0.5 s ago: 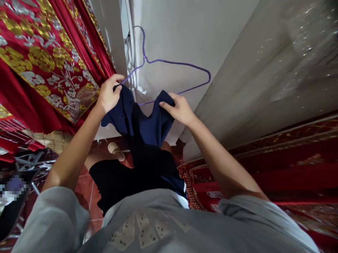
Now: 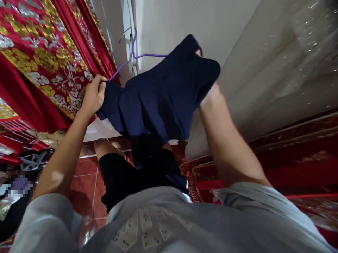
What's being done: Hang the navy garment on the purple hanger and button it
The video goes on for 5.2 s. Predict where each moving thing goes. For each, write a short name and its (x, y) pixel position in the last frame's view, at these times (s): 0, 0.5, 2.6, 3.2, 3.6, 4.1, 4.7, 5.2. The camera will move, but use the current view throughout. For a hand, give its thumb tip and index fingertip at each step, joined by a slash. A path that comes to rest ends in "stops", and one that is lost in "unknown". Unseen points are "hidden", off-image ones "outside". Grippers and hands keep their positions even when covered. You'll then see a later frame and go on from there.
navy garment: (157, 98) (153, 106) (141, 110) (143, 105) (142, 106) (140, 107) (143, 109) (139, 106)
purple wire hanger: (138, 62) (142, 67) (134, 75) stops
left hand: (111, 82)/(108, 84) (115, 83)/(112, 87) (139, 135)/(138, 135) (143, 137)/(134, 128) (141, 139)/(129, 130) (158, 144)/(155, 138) (143, 91)/(144, 82) (112, 64)/(115, 66)

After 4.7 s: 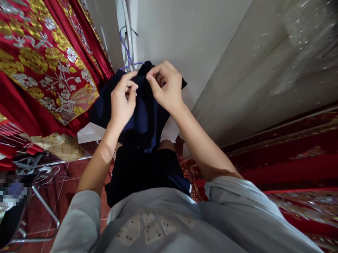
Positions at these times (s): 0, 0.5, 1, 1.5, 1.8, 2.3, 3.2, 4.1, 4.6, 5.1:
navy garment: (140, 109) (136, 106) (143, 105) (142, 134) (144, 125) (140, 120) (134, 122) (143, 112) (140, 113) (140, 109)
purple wire hanger: (131, 67) (131, 67) (131, 67) (131, 67) (131, 67) (138, 72) (139, 70) (126, 68) (123, 66) (126, 71)
left hand: (140, 90)/(141, 81) (107, 62)/(110, 65) (118, 124)/(119, 126) (136, 122)/(138, 121) (136, 137)/(136, 140) (106, 121)/(104, 126) (108, 91)/(112, 90) (97, 81)/(96, 86) (92, 80)/(93, 88) (101, 89)/(100, 93)
right hand: (149, 76)/(147, 79) (143, 103)/(139, 105) (151, 113)/(150, 116) (139, 143)/(136, 139) (139, 101)/(140, 101) (150, 94)/(156, 97) (147, 101)/(150, 106) (173, 78)/(173, 82) unknown

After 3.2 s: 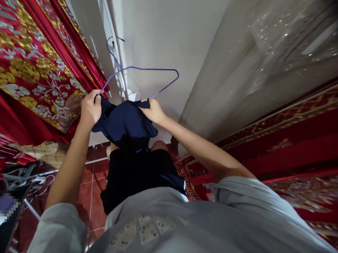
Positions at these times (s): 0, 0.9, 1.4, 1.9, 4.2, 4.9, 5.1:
navy garment: (127, 125) (135, 115) (132, 116) (132, 112) (119, 112) (131, 108) (127, 108)
purple wire hanger: (127, 77) (115, 76) (112, 74) (115, 78) (124, 81) stops
left hand: (100, 97)/(104, 96) (88, 88)/(88, 92) (83, 87)/(85, 95) (92, 95)/(92, 99) (111, 136)/(95, 131) (135, 141)/(135, 139) (133, 141)/(134, 140)
right hand: (138, 105)/(141, 110) (161, 82)/(161, 86) unknown

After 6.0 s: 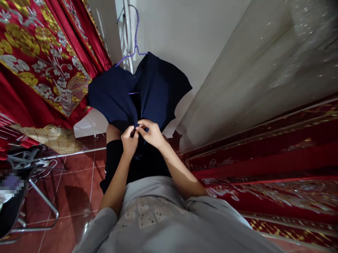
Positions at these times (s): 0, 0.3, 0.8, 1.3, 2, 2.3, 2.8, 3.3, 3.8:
navy garment: (137, 97) (137, 94) (134, 99) (139, 93) (142, 91) (139, 93) (138, 94) (137, 95) (137, 99)
left hand: (138, 129)/(139, 128) (139, 130)/(139, 131) (148, 129)/(144, 135) (141, 105)/(141, 103) (145, 93)/(145, 96) (143, 91)/(142, 90) (141, 111)/(141, 110) (143, 121)/(143, 122) (143, 75)/(139, 79)
right hand: (137, 128)/(135, 127) (141, 125)/(137, 122) (140, 82)/(141, 81) (143, 105)/(146, 103) (144, 98)/(151, 99) (144, 108)/(148, 106) (142, 108)/(139, 109) (141, 78)/(139, 79) (145, 70)/(147, 72)

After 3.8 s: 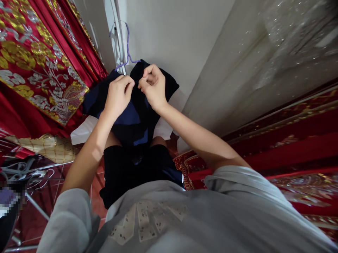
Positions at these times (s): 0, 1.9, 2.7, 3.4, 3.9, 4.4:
navy garment: (132, 105) (142, 118) (133, 120) (139, 115) (140, 104) (140, 103)
right hand: (138, 78)/(140, 79) (135, 133)/(135, 126) (141, 92)/(145, 93) (162, 87)/(167, 74) unknown

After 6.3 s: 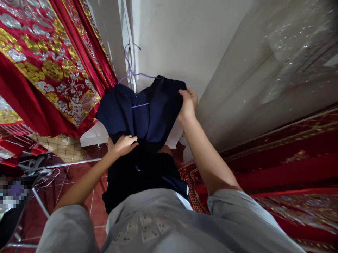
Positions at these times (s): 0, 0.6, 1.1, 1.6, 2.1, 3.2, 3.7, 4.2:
navy garment: (142, 114) (133, 112) (134, 111) (137, 109) (140, 110) (141, 112) (131, 114) (146, 132)
left hand: (139, 142)/(137, 142) (143, 143)/(142, 143) (135, 141)/(125, 136) (139, 147)/(140, 146) (148, 147)/(148, 152) (141, 91)/(135, 94) (87, 95)/(92, 99) (130, 120)/(132, 124)
right hand: (177, 91)/(185, 88) (142, 139)/(144, 146) (141, 140)/(145, 147) (140, 149)/(141, 152) (138, 94)/(137, 98) (136, 88)/(142, 95) (140, 114)/(145, 120) (143, 135)/(139, 128)

